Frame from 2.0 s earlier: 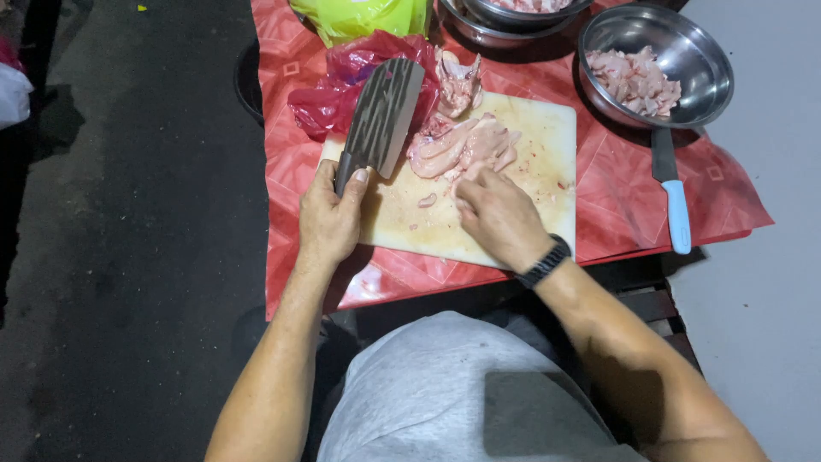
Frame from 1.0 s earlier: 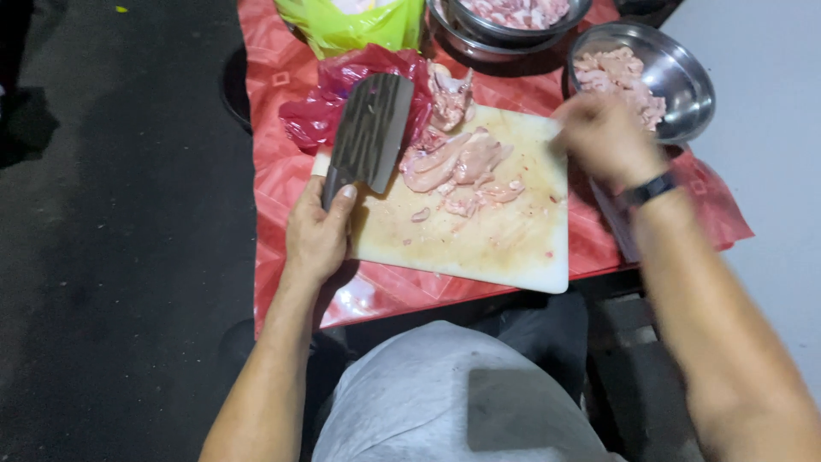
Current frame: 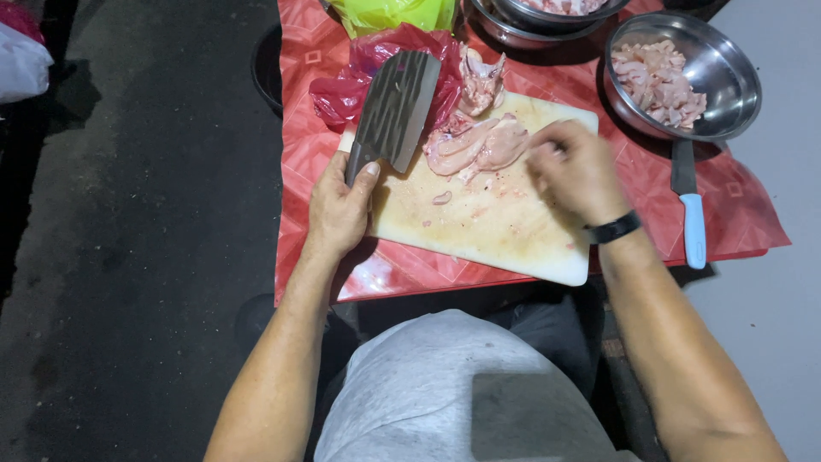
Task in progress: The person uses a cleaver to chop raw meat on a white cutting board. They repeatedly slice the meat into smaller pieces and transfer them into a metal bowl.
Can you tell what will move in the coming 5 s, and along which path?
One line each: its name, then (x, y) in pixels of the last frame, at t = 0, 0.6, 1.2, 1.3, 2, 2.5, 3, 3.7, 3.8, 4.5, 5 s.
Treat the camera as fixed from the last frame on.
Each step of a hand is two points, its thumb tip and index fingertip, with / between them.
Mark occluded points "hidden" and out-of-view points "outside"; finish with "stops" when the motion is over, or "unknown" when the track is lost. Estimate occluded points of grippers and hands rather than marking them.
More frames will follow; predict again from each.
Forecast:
dark steel cleaver: (394, 113) (392, 113) (393, 111) (392, 111) (397, 112) (578, 89) (565, 143) (548, 119) (584, 78) (556, 125) (637, 101)
plump raw chicken piece: (502, 144) (502, 144) (502, 144) (502, 144) (522, 190) (523, 196) (539, 215) (537, 210) (541, 211) (550, 212) (566, 215)
left hand: (371, 161)/(368, 169) (371, 160)/(368, 162) (370, 166)/(366, 160) (371, 164)/(366, 156) (370, 160)/(367, 170) (527, 187)/(507, 158) (530, 197)/(504, 195) (516, 176)/(491, 173) (539, 162)/(507, 152) (511, 184)/(489, 180) (577, 170)/(549, 161)
right hand: (535, 156)/(528, 148) (471, 194)/(469, 190) (710, 31)/(702, 25) (659, 53)/(653, 49) (531, 185)/(529, 166) (531, 214)/(536, 201) (533, 217)/(534, 201) (539, 228)/(542, 209) (539, 230)/(548, 210) (554, 233)/(548, 221) (567, 230)/(567, 224)

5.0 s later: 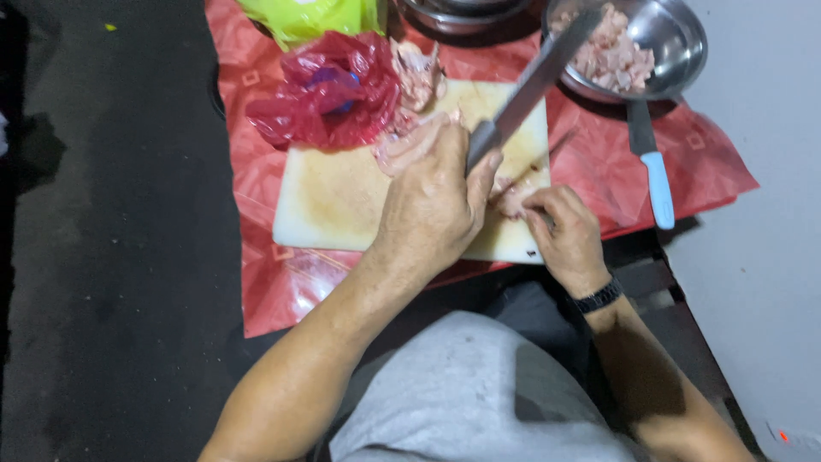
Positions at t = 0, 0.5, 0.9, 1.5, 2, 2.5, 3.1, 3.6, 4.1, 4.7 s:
dark steel cleaver: (541, 77) (503, 180) (361, 109) (330, 113) (331, 111) (332, 112) (328, 114) (288, 104) (288, 106) (309, 110)
plump raw chicken piece: (516, 198) (513, 209) (458, 179) (416, 188) (573, 26) hidden hidden hidden hidden hidden
raw chicken piece with skin: (408, 142) (408, 142) (408, 142) (408, 142) (408, 142) (408, 142) (398, 152) (387, 152) (428, 143) (424, 177)
left hand: (496, 156)/(471, 151) (470, 210)/(451, 207) (338, 178)/(344, 189) (311, 172)/(318, 188) (317, 172)/(318, 190) (318, 174)/(318, 194) (308, 174)/(314, 189) (286, 169)/(300, 182) (284, 169)/(297, 184) (299, 172)/(310, 184)
right hand: (523, 211)/(521, 205) (509, 214)/(514, 197) (463, 194)/(467, 168) (417, 199)/(408, 183) (574, 14)/(565, 11) (602, 3)/(585, 0) (439, 163)/(436, 152) (415, 176)/(400, 144) (445, 130)/(429, 124) (451, 181)/(434, 159)

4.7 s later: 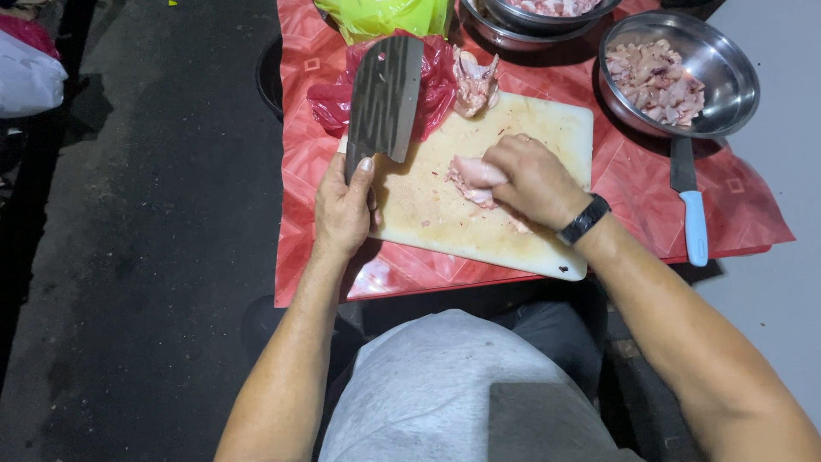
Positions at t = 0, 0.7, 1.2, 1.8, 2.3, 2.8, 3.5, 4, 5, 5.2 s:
dark steel cleaver: (384, 100) (480, 146) (478, 184) (475, 193) (488, 135) (471, 158) (466, 159) (449, 156) (567, 115) (537, 170)
raw chicken piece with skin: (477, 180) (496, 181) (498, 199) (519, 185) (512, 178) (506, 171) (493, 170) (488, 154) stops
long flap of chicken skin: hidden hidden hidden hidden hidden hidden (678, 68) (650, 69) (532, 216) (537, 212)
left hand: (364, 157)/(370, 171) (436, 188)/(423, 195) (445, 218)/(425, 220) (436, 219)/(416, 215) (452, 188)/(432, 189) (440, 192)/(421, 190) (434, 198)/(410, 194) (419, 189)/(402, 180) (536, 174)/(512, 165) (506, 201)/(490, 190)
right hand: (496, 189)/(484, 165) (509, 197)/(505, 183) (506, 197)/(508, 189) (556, 173)/(555, 166) (556, 190)/(571, 180) (623, 138)/(621, 141) outside/(802, 38) (638, 44)/(632, 38) (535, 232)/(542, 213) (540, 231)/(544, 219)

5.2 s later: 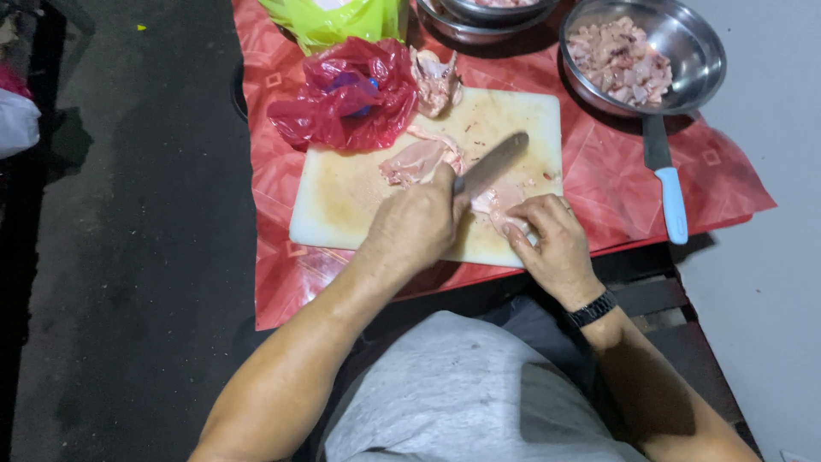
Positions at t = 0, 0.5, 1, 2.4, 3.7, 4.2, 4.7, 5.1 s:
dark steel cleaver: (490, 167) (515, 183) (551, 87) (493, 168) (432, 199) (452, 189) (459, 204) (359, 141)
long flap of chicken skin: (500, 207) (509, 223) (506, 213) (513, 221) (492, 205) (495, 204) (527, 211) (474, 200)
left hand: (463, 201)/(447, 191) (483, 218)/(470, 207) (499, 182)/(474, 154) (469, 205)/(447, 195) (400, 244)/(387, 235) (420, 232)/(400, 232) (429, 236)/(411, 231) (329, 184)/(327, 195)
right hand: (506, 225)/(508, 213) (505, 231)/(510, 218) (511, 229)/(527, 214) (517, 232)/(540, 211) (499, 224)/(504, 213) (511, 219)/(503, 202) (544, 196)/(537, 184) (473, 209)/(470, 191)

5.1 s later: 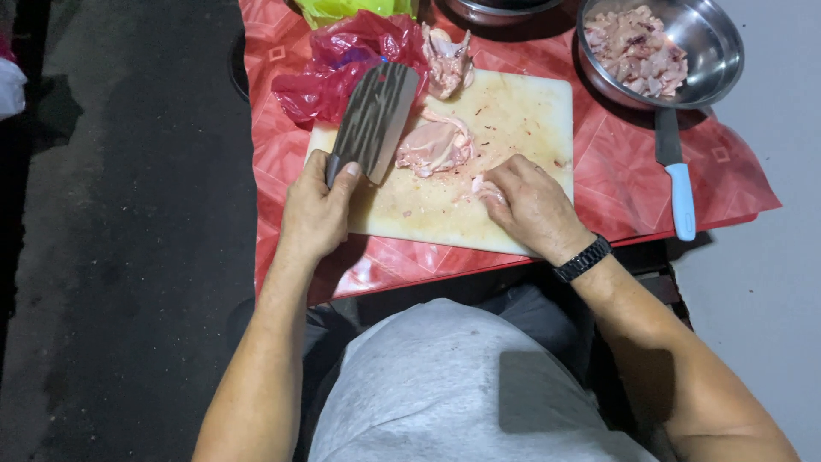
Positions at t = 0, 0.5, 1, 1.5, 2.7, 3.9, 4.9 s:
dark steel cleaver: (375, 122) (366, 124) (351, 122) (357, 120) (359, 124) (370, 130) (487, 41)
raw chicken piece with skin: (434, 146) (434, 146) (434, 146) (434, 146) (459, 166) (480, 172) (470, 165)
long flap of chicken skin: (488, 189) outside (639, 57) hidden hidden hidden hidden
small strip of chicken fat: (440, 117) (440, 117) (430, 115) (601, 4) hidden hidden hidden
left hand: (342, 166)/(339, 177) (343, 162)/(338, 177) (331, 162)/(332, 165) (336, 161)/(333, 172) (332, 183)/(333, 172) (351, 188)/(349, 176) (449, 138)/(428, 115)
right hand: (487, 198)/(484, 180) outside (454, 121)/(450, 123) (611, 4)/outside (470, 181)/(475, 142) (770, 215)/(779, 227) (495, 190)/(491, 185)

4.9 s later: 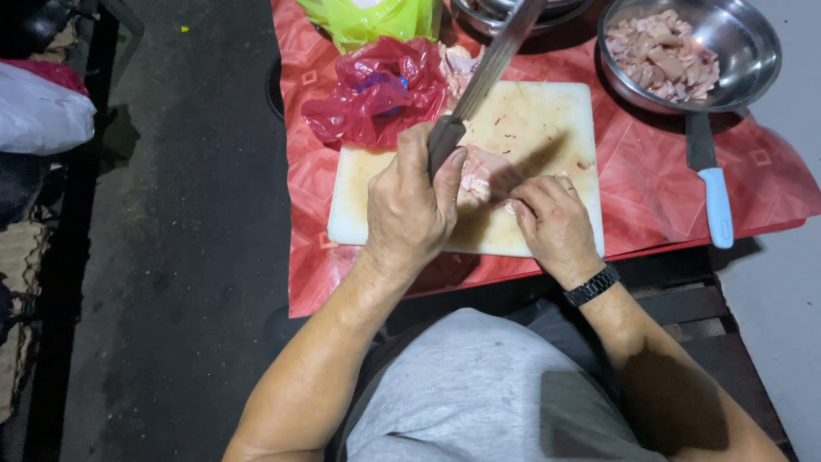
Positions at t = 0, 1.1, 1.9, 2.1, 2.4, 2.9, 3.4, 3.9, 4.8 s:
dark steel cleaver: (494, 64) (497, 152) (500, 101) (498, 130) (521, 156) (539, 170) (466, 218) (475, 192) (464, 186)
raw chicken piece with skin: (488, 177) (500, 187) (498, 185) (510, 190) (518, 196) (529, 201) (527, 191) (507, 196) (496, 186)
left hand: (461, 153)/(441, 133) (466, 198)/(447, 190) (475, 173)/(463, 166) (475, 175)/(450, 178) (493, 197)/(468, 193) (508, 213)/(486, 212) (425, 257)/(408, 252) (433, 237)/(415, 246) (427, 225)/(411, 233)
right hand: (513, 201)/(509, 196) (511, 206)/(507, 201) (517, 209)/(521, 197) (518, 206)/(522, 199) (530, 207)/(531, 199) (521, 216)/(533, 196) (563, 182)/(566, 167) (529, 201)/(527, 192) (513, 207)/(507, 195)

